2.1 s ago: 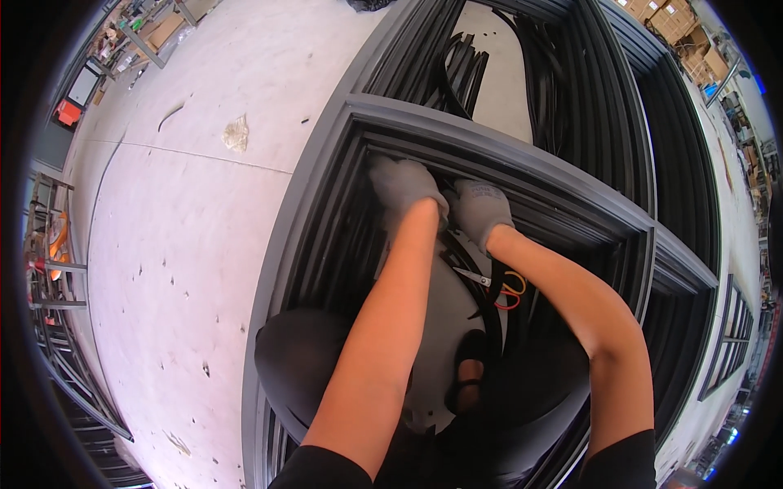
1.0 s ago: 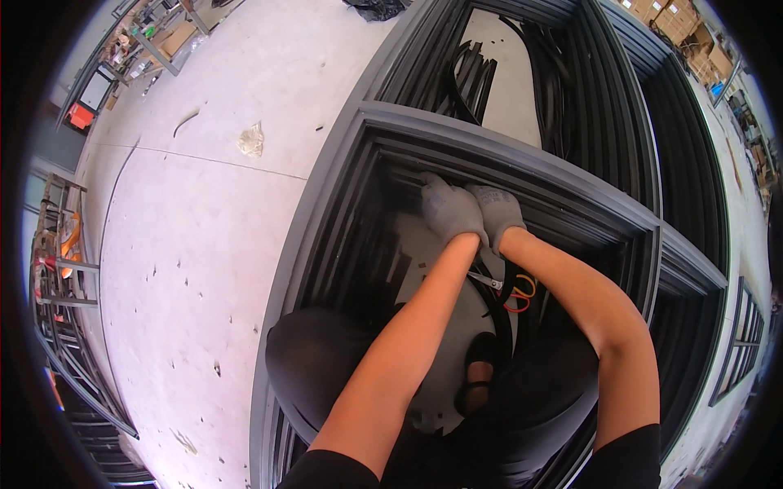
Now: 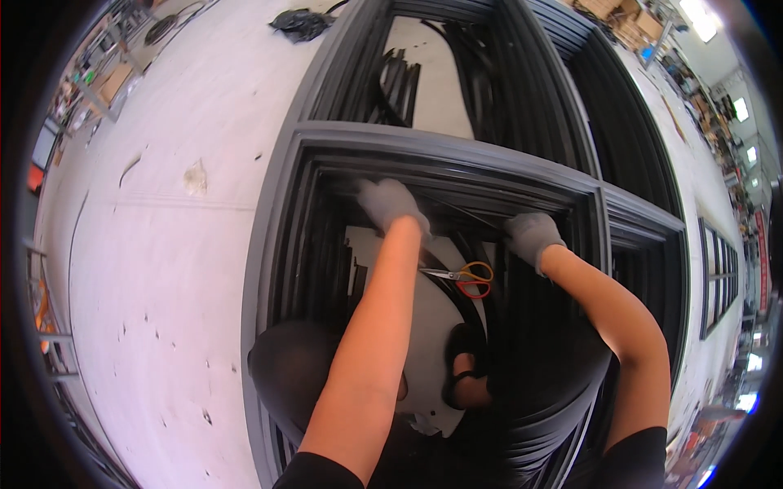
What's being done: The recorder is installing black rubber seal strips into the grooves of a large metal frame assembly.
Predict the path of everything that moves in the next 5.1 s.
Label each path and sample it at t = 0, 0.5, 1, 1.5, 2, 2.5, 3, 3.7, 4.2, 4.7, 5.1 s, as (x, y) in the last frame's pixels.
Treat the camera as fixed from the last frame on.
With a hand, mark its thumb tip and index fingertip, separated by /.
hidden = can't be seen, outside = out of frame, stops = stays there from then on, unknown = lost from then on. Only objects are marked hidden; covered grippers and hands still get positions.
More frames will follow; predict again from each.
black rubber seal strip: (447, 205) (473, 208) (484, 207) (500, 218) (429, 200) (428, 205) (426, 207) (432, 230) (462, 221) (462, 215) (461, 208)
left hand: (379, 182)/(378, 182) (477, 209)/(481, 212) (477, 207)/(472, 208) (556, 195)/(570, 158) (522, 209)/(574, 167) (524, 199)/(569, 165) (525, 205)/(572, 165) (542, 207)/(575, 167) (469, 232)/(448, 242) (451, 202)/(458, 220) (452, 193)/(457, 208)
right hand: (513, 242)/(514, 235) (512, 230)/(514, 224) (527, 228)/(515, 228) (524, 210)/(517, 212) (485, 218)/(483, 216) (493, 209)/(490, 208) (494, 210)/(489, 210) (491, 218)/(492, 210) (520, 205)/(509, 213) (526, 208)/(519, 212) (516, 212)/(503, 215)

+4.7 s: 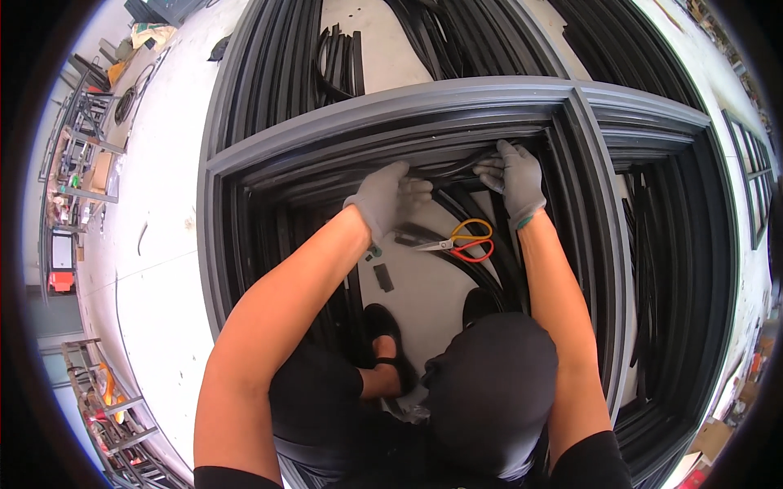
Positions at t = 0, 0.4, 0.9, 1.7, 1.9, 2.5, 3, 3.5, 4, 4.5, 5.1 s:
scissors with red and yellow handles: (458, 243) (458, 243) (458, 243) (458, 243) (458, 243) (458, 243) (455, 256) (451, 262) (536, 303) (520, 309) (551, 302)
black rubber seal strip: (422, 175) (419, 166) (411, 166) (414, 170) (420, 175) (429, 200) (434, 187) (432, 183) (452, 216) (444, 225) (440, 224)
left hand: (403, 164)/(421, 181) (401, 154)/(416, 167) (401, 162)/(417, 174) (403, 158)/(420, 167) (409, 161)/(429, 175) (528, 163)/(515, 158) (555, 182)/(534, 179) (559, 177)/(548, 179) (509, 244)/(497, 253) (506, 265)/(492, 273) (501, 255)/(498, 260)
right hand: (499, 143)/(494, 149) (486, 151)/(475, 158) (478, 147)/(465, 153) (486, 145)/(478, 156) (497, 150)/(489, 162) (481, 209)/(481, 200) (467, 248)/(463, 237) (462, 252)/(461, 241) (536, 330)/(510, 282) (499, 345)/(493, 286) (517, 329)/(519, 302)

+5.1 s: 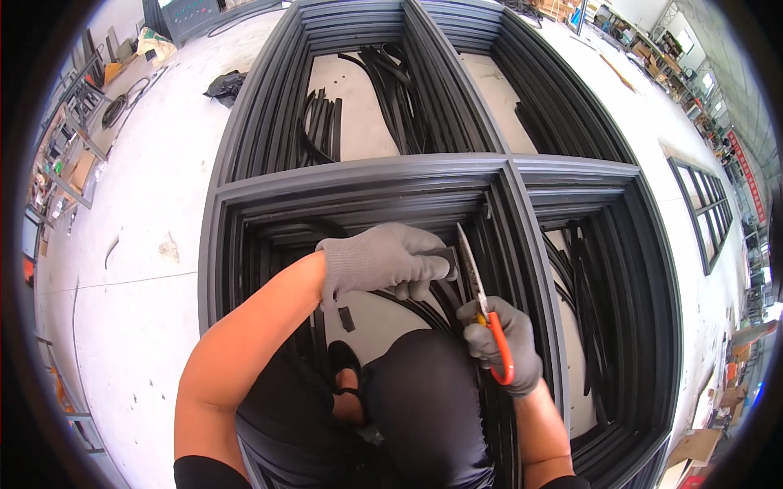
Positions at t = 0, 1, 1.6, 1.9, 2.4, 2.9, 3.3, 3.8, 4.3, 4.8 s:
scissors with red and yellow handles: (487, 312) (540, 328) (533, 321) (538, 281) (490, 256) (487, 263) (517, 252) (473, 234) (436, 304) (454, 296)
black rubber seal strip: (404, 253) (417, 284) (413, 273) (405, 203) (398, 189) (395, 194) (389, 199) (409, 241) (390, 218) (396, 229)
left hand: (446, 272)/(444, 280) (433, 306)/(430, 317) (435, 292)/(432, 302) (432, 213)/(438, 218) (420, 193)/(428, 200) (417, 194)/(422, 209) (414, 201)/(420, 209) (431, 254)/(431, 254) (427, 226)/(431, 227) (463, 243)/(458, 236)
right hand: (463, 333)/(463, 316) (531, 372)/(546, 337) (526, 363)/(547, 331) (516, 310)/(533, 290) (466, 285)/(481, 264) (465, 291)/(479, 270) (490, 265)/(497, 252) (450, 264)/(448, 229) (434, 314)/(440, 302) (435, 296)/(435, 281)

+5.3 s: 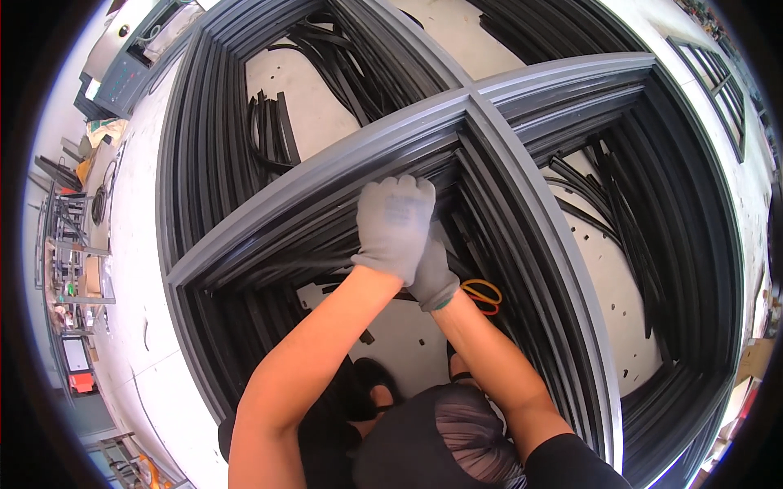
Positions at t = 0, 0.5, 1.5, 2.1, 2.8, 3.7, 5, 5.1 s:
black rubber seal strip: (336, 258) (327, 265) (339, 268) (309, 262) (340, 249) (337, 244) (323, 258) (318, 253)
left hand: (422, 206)/(416, 195) (427, 178)/(421, 101) (422, 161)/(427, 98) (403, 180)/(397, 130) (310, 245)/(332, 256) (323, 235)/(335, 242) (308, 248)/(321, 257) (312, 241)/(325, 249)
right hand: (390, 237)/(389, 219) (380, 222)/(372, 205) (394, 213)/(397, 200) (411, 207)/(400, 211) (388, 205)/(383, 216) (357, 213)/(357, 224) (347, 238)/(347, 245) (335, 237)/(337, 239)

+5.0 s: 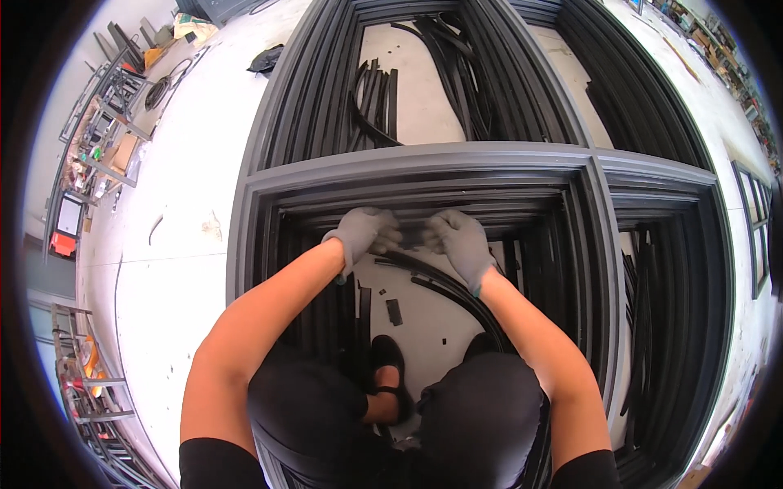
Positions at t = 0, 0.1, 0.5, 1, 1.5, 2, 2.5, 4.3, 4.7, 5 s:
left hand: (393, 215)/(396, 228) (397, 210)/(401, 223) (366, 222)/(368, 229) (376, 212)/(383, 159) (351, 207)/(359, 161) (330, 214)/(318, 161) (346, 211)/(316, 159) outside unknown
right hand: (434, 221)/(429, 228) (422, 215)/(421, 219) (418, 227)/(417, 216) (419, 183)/(398, 159) (425, 179)/(404, 156) (470, 189)/(452, 157) (386, 182)/(371, 158) (585, 251)/(601, 215) stops

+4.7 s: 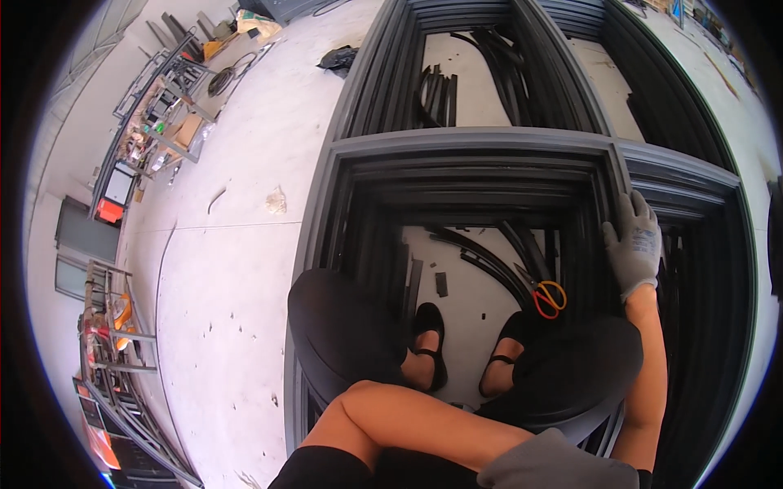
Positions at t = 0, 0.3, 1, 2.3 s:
scissors with red and yellow handles: (543, 293) (543, 293) (543, 293) (630, 275)
left hand: outside outside (258, 251)/(249, 236) (291, 327)/(295, 317)
right hand: (614, 227)/(626, 196) (615, 228)/(627, 197) (551, 262)/(548, 250) (639, 292)/(642, 283)

